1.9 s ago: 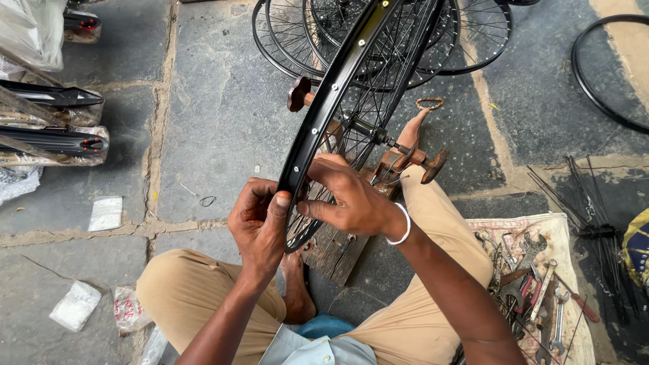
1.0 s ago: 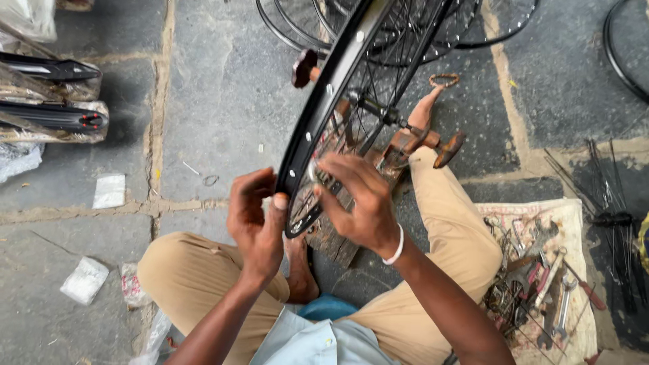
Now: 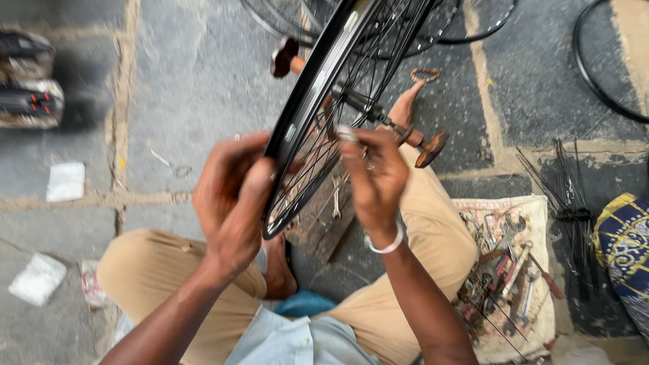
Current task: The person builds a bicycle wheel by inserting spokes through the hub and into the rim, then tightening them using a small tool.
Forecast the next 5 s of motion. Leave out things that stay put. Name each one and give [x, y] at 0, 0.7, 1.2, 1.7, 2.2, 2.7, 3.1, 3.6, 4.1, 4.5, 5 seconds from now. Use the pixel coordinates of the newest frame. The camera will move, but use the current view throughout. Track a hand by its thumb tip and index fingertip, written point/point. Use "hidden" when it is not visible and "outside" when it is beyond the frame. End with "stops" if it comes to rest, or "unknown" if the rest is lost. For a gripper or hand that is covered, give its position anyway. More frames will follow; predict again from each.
black spoked bicycle wheel: [343, 91] [305, 96] [305, 96] [324, 93] [354, 94] [306, 96] [321, 99] [352, 108] [345, 109] [345, 108] [336, 99]
small round metal spoke key: [346, 135] [343, 243] [310, 236] [277, 236] [292, 235] [271, 240] [275, 240] [294, 231] [290, 228] [302, 228] [282, 201]
left hand: [257, 178]/[261, 157] [297, 181]/[295, 179] [312, 186]/[303, 180] [311, 184]/[300, 178] [313, 185]/[303, 180] [312, 183]/[302, 178] [312, 183]/[303, 179] [311, 182]/[302, 178] [305, 180]/[302, 177] [304, 179]/[301, 176] [250, 120]/[265, 119]
right hand: [348, 148]/[352, 140] [344, 249]/[343, 248] [307, 243]/[309, 244] [264, 229]/[276, 229] [284, 223]/[288, 221] [253, 231]/[273, 239] [267, 230]/[280, 242] [291, 224]/[296, 219] [283, 218]/[288, 211] [285, 230]/[299, 234] [285, 207]/[285, 190]

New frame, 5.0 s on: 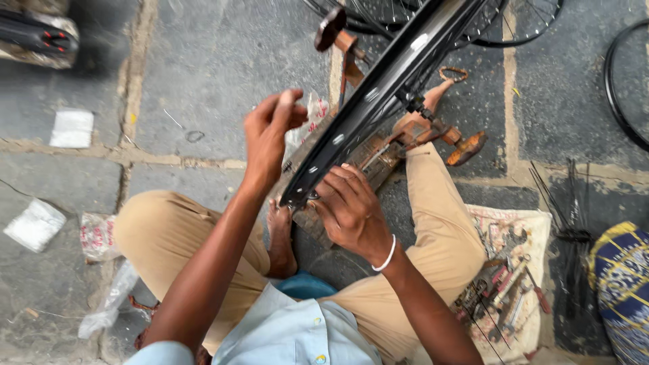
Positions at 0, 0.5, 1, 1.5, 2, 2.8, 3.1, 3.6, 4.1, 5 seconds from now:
black spoked bicycle wheel: [380, 91] [393, 81] [390, 78] [376, 95] [367, 102] [366, 107] [366, 106] [368, 107] [369, 107] [372, 101]
small round metal spoke key: [314, 196] [342, 184] [366, 174] [389, 164] hidden hidden hidden hidden hidden [349, 190]
left hand: [285, 101]/[298, 101] [314, 180]/[313, 171] [331, 151]/[330, 141] [283, 183]/[301, 178] [255, 189]/[263, 190] [294, 208]/[292, 200] [298, 208]/[292, 201] [309, 207]/[304, 197] [302, 209]/[292, 196] [302, 211]/[297, 199]
right hand: [316, 201]/[320, 184] [322, 187]/[325, 164] [343, 165]/[360, 146] [385, 175]/[382, 175] [333, 180]/[351, 201] [333, 178]/[350, 200] [333, 178]/[350, 199] [334, 179]/[348, 198] stops

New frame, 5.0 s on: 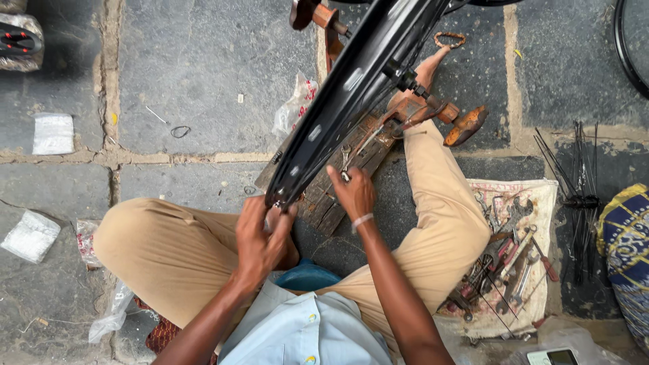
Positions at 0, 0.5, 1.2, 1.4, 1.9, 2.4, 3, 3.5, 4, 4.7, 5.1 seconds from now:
black spoked bicycle wheel: [360, 79] [371, 64] [377, 60] [377, 58] [379, 57] [363, 68] [352, 81] [355, 82] [356, 83] [353, 80] [351, 78]
small round metal spoke key: [345, 176] [303, 193] [325, 176] [336, 156] [362, 110] [341, 184] hidden hidden hidden hidden hidden
left hand: [290, 207]/[284, 195] [277, 197]/[275, 183] [288, 167]/[280, 148] [286, 159]/[284, 143] [315, 135]/[289, 98] [206, 158]/[221, 158] [277, 206]/[279, 206] [297, 210]/[287, 194] [294, 209]/[289, 198] [284, 210]/[271, 199] [291, 207]/[287, 198]
right hand: [330, 170]/[347, 181] [294, 197]/[297, 179] [306, 151]/[314, 147] [300, 170]/[309, 147] [363, 131]/[366, 109] [340, 182]/[344, 194] [325, 169]/[344, 192] stops

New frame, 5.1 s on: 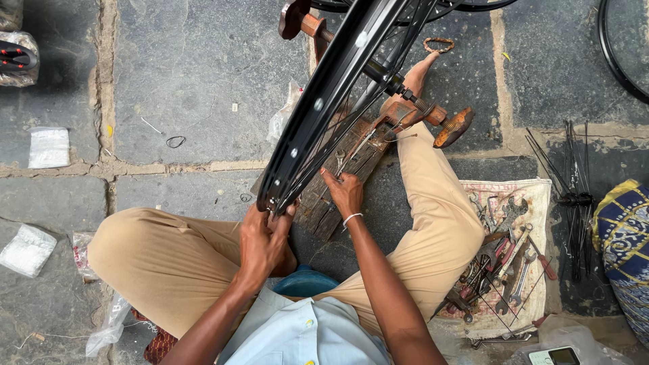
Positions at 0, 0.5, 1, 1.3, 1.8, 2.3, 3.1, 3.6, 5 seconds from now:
black spoked bicycle wheel: [347, 81] [363, 66] [363, 69] [369, 64] [367, 67] [349, 87] [347, 91] [346, 90] [347, 83]
small round metal spoke key: hidden [308, 185] [317, 172] [323, 163] [337, 143] hidden hidden hidden hidden
left hand: [291, 209]/[286, 200] [271, 204]/[273, 194] [277, 180]/[271, 160] [285, 173]/[277, 151] [299, 127]/[283, 96] [229, 182]/[244, 178] [278, 210]/[274, 197] [297, 210]/[286, 196] [291, 207]/[281, 196]
right hand: [322, 172]/[341, 191] [312, 197]/[319, 179] [286, 183]/[287, 163] [289, 154]/[301, 149] [323, 135]/[328, 105] [333, 181]/[344, 194] [325, 176]/[343, 194] stops

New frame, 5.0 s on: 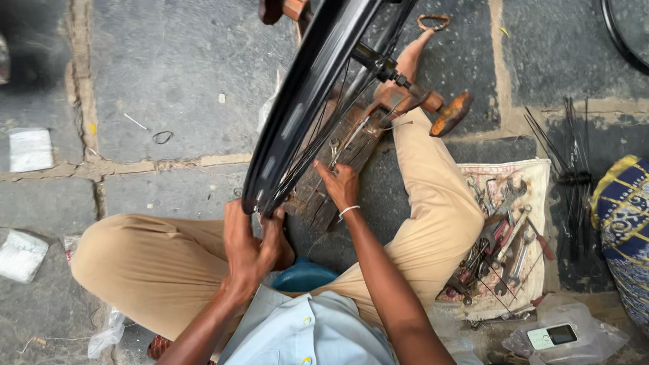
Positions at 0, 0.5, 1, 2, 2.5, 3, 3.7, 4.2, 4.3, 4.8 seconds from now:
black spoked bicycle wheel: [333, 71] [335, 65] [357, 60] stops
rusty truing stand with wooden base: [333, 154] [333, 154] [333, 154] [337, 146] [336, 148] [334, 157] [338, 143] [338, 151] [334, 144] [346, 145]
left hand: [278, 208]/[266, 197] [265, 214]/[262, 193] outside outside outside/[302, 2] outside outside outside [295, 33]/[289, 22] outside/[289, 9]
right hand: [317, 163]/[339, 183] [337, 167]/[344, 181] [425, 153]/[408, 152] [454, 101]/[455, 98] [458, 97]/[450, 102] [470, 96]/[459, 103] [451, 96]/[443, 99] [448, 99]/[446, 98] [436, 115]/[442, 107] [411, 141]/[429, 114]

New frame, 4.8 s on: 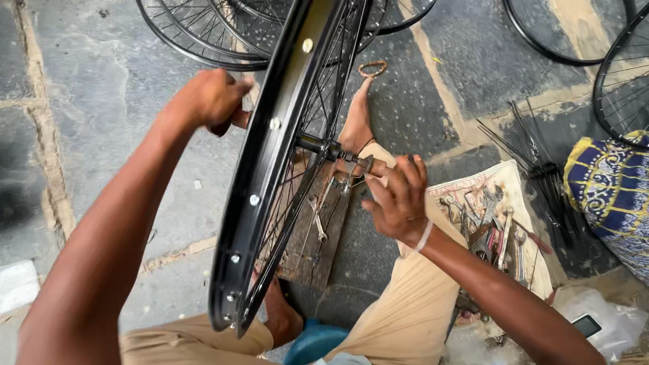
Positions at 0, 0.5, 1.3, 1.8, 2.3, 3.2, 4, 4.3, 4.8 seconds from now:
black spoked bicycle wheel: [294, 142] [294, 142] [294, 142] [299, 154] [298, 167] [302, 170] [220, 41] outside outside
rusty truing stand with wooden base: [309, 208] [312, 205] [297, 229] [309, 238] [313, 239] [263, 301] [263, 301] [263, 301] [282, 184]
left hand: [245, 70]/[229, 99] [219, 67]/[228, 108] [171, 146]/[219, 146] [292, 289]/[274, 220] [207, 75]/[220, 89] [210, 94]/[217, 121] [196, 143]/[150, 113] outside outside
right hand: [366, 194]/[375, 169] [398, 176]/[425, 142] [387, 175]/[407, 150] [378, 198]/[395, 176] [303, 194]/[353, 88] [285, 129]/[298, 63] unknown

